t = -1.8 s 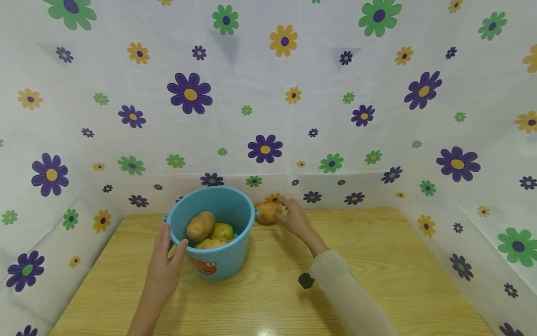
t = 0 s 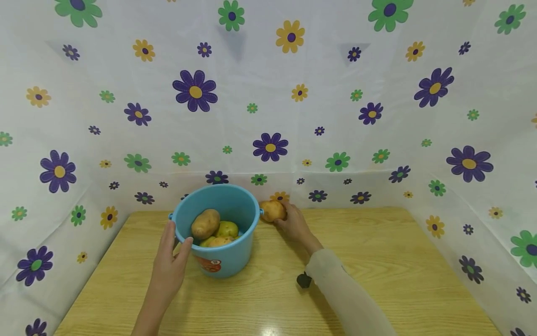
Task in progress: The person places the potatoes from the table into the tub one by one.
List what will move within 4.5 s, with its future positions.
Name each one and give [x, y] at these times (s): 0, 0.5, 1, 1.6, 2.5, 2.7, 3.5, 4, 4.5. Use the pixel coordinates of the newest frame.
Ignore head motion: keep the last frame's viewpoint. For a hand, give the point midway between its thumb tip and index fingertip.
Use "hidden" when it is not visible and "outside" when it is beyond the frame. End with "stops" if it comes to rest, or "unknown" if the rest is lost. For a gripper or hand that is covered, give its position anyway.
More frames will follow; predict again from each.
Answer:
yellow-orange potato: [273, 211] [275, 210] [277, 207] [280, 201] [277, 186] [277, 186] [272, 186] [266, 185] [254, 186]
right hand: [279, 209] [282, 209] [284, 208] [286, 202] [285, 189] [284, 189] [279, 188] [273, 187] [262, 189]

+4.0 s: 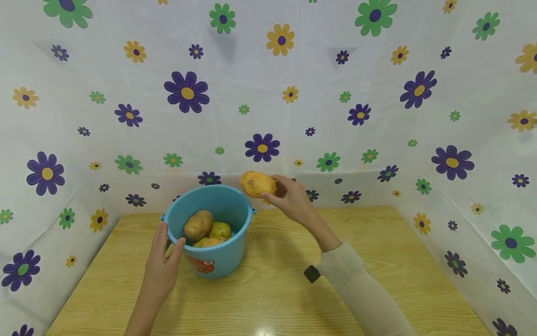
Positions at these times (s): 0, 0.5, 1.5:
yellow-orange potato: [258, 185] [247, 186] [226, 197]
right hand: [265, 187] [255, 189] [237, 198]

